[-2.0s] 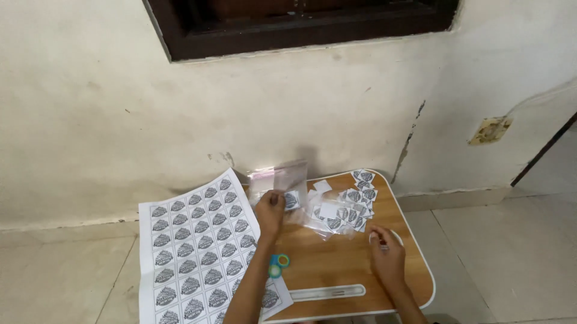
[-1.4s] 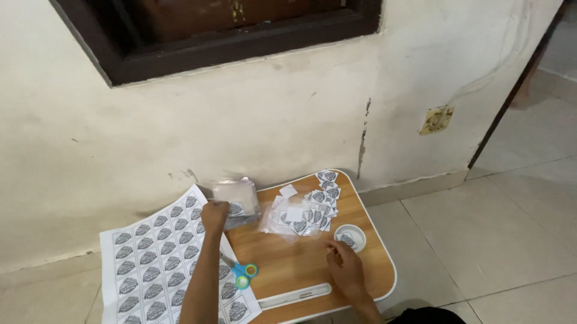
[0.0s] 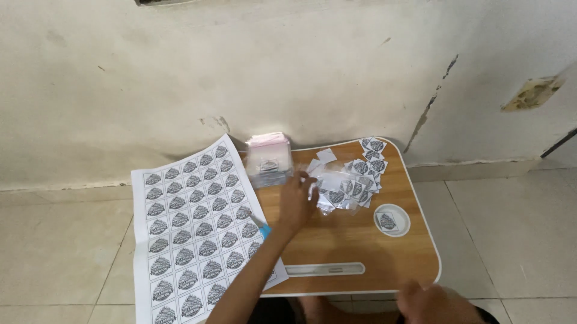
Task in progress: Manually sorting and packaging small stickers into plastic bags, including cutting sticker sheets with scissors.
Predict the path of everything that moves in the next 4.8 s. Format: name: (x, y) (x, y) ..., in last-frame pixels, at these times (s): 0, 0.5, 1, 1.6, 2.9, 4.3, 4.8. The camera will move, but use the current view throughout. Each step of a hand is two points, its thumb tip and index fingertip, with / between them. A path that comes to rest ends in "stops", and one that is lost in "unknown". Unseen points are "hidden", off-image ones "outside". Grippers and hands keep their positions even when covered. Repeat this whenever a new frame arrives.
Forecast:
clear plastic bags with stickers: hidden hidden hidden (341, 186) (346, 173) (338, 162) (324, 152)
left hand: (313, 188)/(314, 179) (333, 197)/(331, 189) (340, 203)/(340, 195) (333, 199)/(332, 195) (349, 175)/(325, 159) (342, 171)/(340, 171) (319, 164)/(321, 165)

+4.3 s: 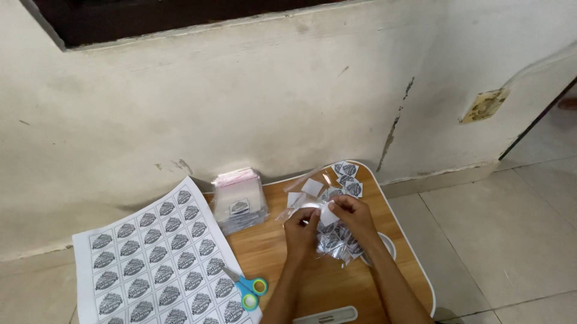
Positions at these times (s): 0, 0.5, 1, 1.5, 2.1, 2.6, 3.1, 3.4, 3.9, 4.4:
clear plastic bags with stickers: (316, 200) (300, 191) (291, 195) (293, 193) (296, 197) (311, 201) (313, 202) (323, 204) (296, 207) (293, 204)
left hand: (320, 210)/(318, 209) (295, 204)/(297, 205) (289, 206)/(287, 200) (289, 207)/(287, 200) (293, 208)/(293, 199) (296, 209)/(305, 205) (315, 213)/(318, 209) (319, 213)/(319, 206) (295, 208)/(297, 203) (295, 204)/(293, 202)
right hand: (327, 206)/(329, 201) (327, 212)/(328, 208) (334, 212)/(340, 209) (334, 211)/(348, 203) (346, 198)/(356, 184) (337, 203)/(340, 194) (325, 210)/(332, 199) (336, 204)/(339, 190) (333, 212)/(340, 206) (326, 222)/(337, 214)

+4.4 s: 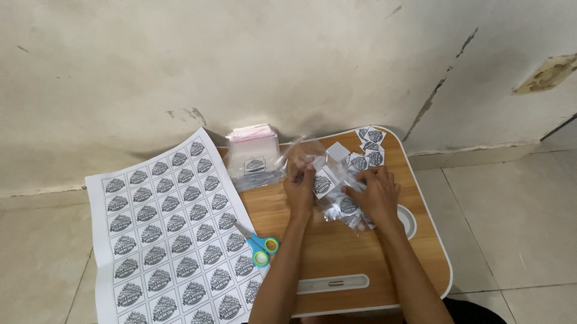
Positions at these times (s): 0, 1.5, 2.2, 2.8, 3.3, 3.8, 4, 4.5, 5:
clear plastic bags with stickers: (313, 167) (337, 170) (308, 162) (325, 169) (328, 170) (337, 168) (338, 168) (339, 167) (335, 165)
left hand: (315, 167)/(313, 165) (338, 174)/(341, 171) (303, 161)/(307, 161) (325, 161)/(326, 165) (325, 166)/(327, 171) (323, 167)/(327, 171) (324, 168)/(325, 169) stops
right hand: (345, 189)/(357, 182) (352, 171)/(364, 151) (357, 186)/(359, 185) (404, 159)/(403, 160) (417, 159)/(411, 159) (365, 171)/(367, 168) (366, 170)/(366, 168) (374, 168)/(372, 163) (378, 166)/(375, 157)

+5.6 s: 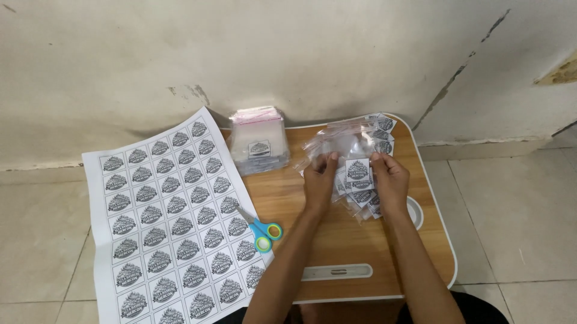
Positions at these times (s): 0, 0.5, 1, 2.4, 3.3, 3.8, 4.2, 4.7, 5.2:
clear plastic bags with stickers: (350, 157) (350, 157) (352, 158) (357, 164) (351, 167) (349, 161) (356, 166) (353, 169) (365, 151)
left hand: (338, 156)/(340, 159) (336, 156)/(339, 159) (324, 154)/(332, 155) (357, 168)/(346, 156) (353, 169)/(313, 138) (343, 163)/(342, 157) (356, 171)/(334, 145) (351, 169)/(321, 139) (346, 163)/(346, 161)
right hand: (376, 156)/(370, 156) (378, 156)/(374, 154) (394, 154)/(393, 150) (367, 162)/(373, 154) (363, 162)/(369, 144) (363, 167)/(371, 149) (367, 164)/(375, 151) (361, 171)/(364, 149) (372, 159)/(369, 154)

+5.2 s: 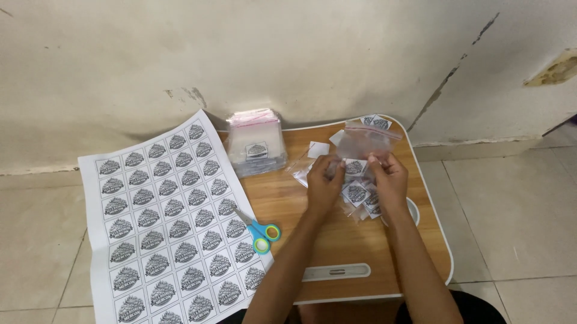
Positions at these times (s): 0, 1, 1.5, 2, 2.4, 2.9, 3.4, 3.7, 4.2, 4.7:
clear plastic bags with stickers: (362, 151) (244, 128) (250, 139) (256, 139) stops
clear plastic bags with stickers: hidden hidden hidden (341, 184) (340, 183) (341, 183) (360, 160) (351, 163) (341, 171) (344, 171)
left hand: (344, 163)/(344, 161) (237, 138)/(236, 143) (240, 142)/(225, 139) (316, 207)/(307, 186) (324, 208)/(316, 186) (321, 205)/(311, 179) (322, 160)/(305, 144) (333, 165)/(331, 157) (329, 165)/(329, 160) (332, 169)/(332, 165)
right hand: (369, 159)/(366, 154) (402, 157)/(412, 146) (394, 160)/(402, 147) (351, 174)/(371, 175) (343, 183)/(358, 179) (345, 182)/(347, 176) (364, 160)/(366, 160) (359, 165)/(363, 161) (356, 167)/(362, 164) (363, 163)/(364, 159)

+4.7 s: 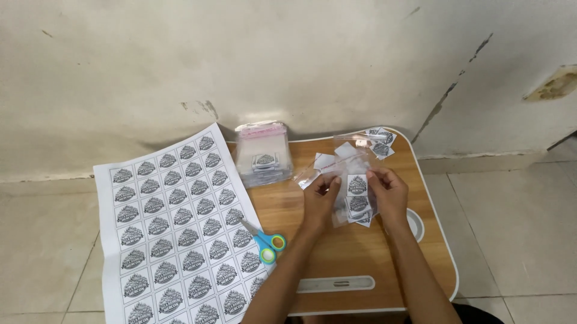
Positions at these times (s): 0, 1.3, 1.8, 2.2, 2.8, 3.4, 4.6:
clear plastic bags with stickers: (350, 183) (326, 180) (319, 178) (347, 185) (343, 176) (350, 179) (330, 173)
single clear bag with sticker: hidden (361, 175) (368, 169) (356, 181) (386, 163) (359, 173) (401, 167)
left hand: (338, 181)/(338, 176) (313, 166)/(316, 172) (309, 168)/(318, 170) (327, 172)/(329, 173) (329, 171)/(331, 171) (331, 171)/(332, 175) (324, 171)/(323, 166)
right hand: (368, 175)/(369, 171) (374, 175)/(366, 166) (380, 173)/(375, 168) (356, 175)/(362, 167) (402, 167)/(396, 166) (382, 169)/(376, 172) (411, 164)/(407, 165)

